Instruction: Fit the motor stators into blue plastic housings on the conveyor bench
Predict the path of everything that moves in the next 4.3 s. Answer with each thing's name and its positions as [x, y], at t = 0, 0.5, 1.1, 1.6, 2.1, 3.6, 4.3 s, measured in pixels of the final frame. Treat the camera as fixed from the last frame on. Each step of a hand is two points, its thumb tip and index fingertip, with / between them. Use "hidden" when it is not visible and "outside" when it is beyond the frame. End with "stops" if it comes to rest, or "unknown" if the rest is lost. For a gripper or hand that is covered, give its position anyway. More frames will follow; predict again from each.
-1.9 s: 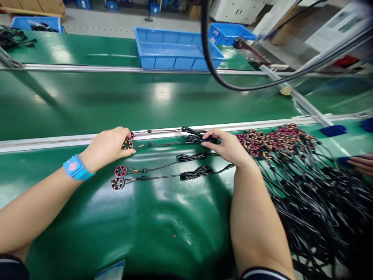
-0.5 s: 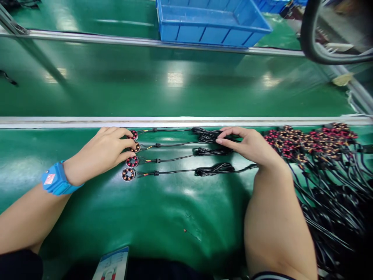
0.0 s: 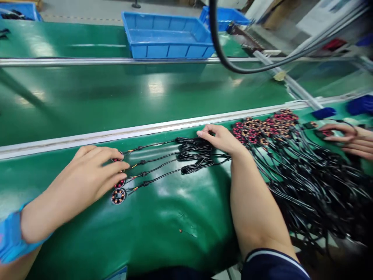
red motor stator with black cable: hidden outside outside hidden hidden [88, 103] [114, 143]
copper motor stator with black cable: hidden hidden hidden hidden hidden [93, 114] [120, 152]
right hand: [196, 133]/[208, 139] [191, 132]/[201, 137] [191, 130]/[201, 136] [192, 130]/[201, 136] [169, 127]/[172, 124] [170, 104]/[171, 99] [197, 170]/[198, 137]

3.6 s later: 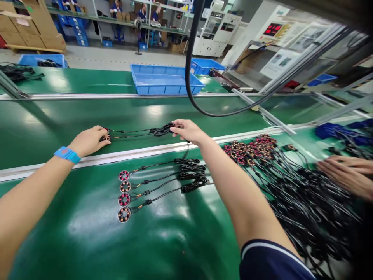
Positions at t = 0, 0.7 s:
red motor stator with black cable: [106, 131] [125, 163]
copper motor stator with black cable: [107, 138] [125, 171]
left hand: [111, 142]/[107, 141] [129, 186]/[127, 172]
right hand: [169, 131]/[169, 127] [195, 190]/[193, 159]

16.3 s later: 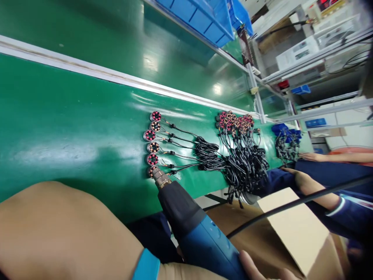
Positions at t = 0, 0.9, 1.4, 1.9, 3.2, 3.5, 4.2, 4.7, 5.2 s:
red motor stator with black cable: [152, 159] [152, 159] [152, 159] [152, 159] [152, 159] [152, 159] [152, 159] [152, 163] [155, 167]
copper motor stator with black cable: [152, 171] [152, 171] [152, 171] [152, 171] [152, 171] [152, 171] [152, 174] [157, 180] [157, 180]

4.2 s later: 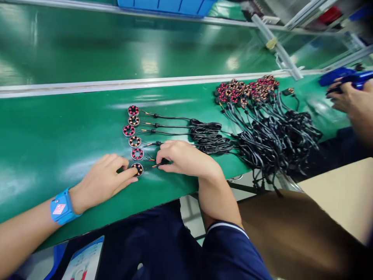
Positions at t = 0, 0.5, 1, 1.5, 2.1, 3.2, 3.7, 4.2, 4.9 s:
red motor stator with black cable: [129, 131] [129, 131] [129, 131] [129, 137] stops
left hand: [135, 177]/[135, 171] [135, 176]/[133, 159] [134, 166]/[131, 148] [131, 156]/[127, 138] [136, 141]/[131, 126] [136, 131]/[129, 120] [142, 129]/[139, 128] [139, 139]/[134, 133] [138, 155]/[129, 151]
right hand: [160, 167]/[158, 166] [162, 165]/[160, 160] [163, 150]/[164, 148] [170, 135]/[169, 137] [173, 128]/[172, 130] [185, 117]/[188, 108] [187, 122]/[190, 113] stops

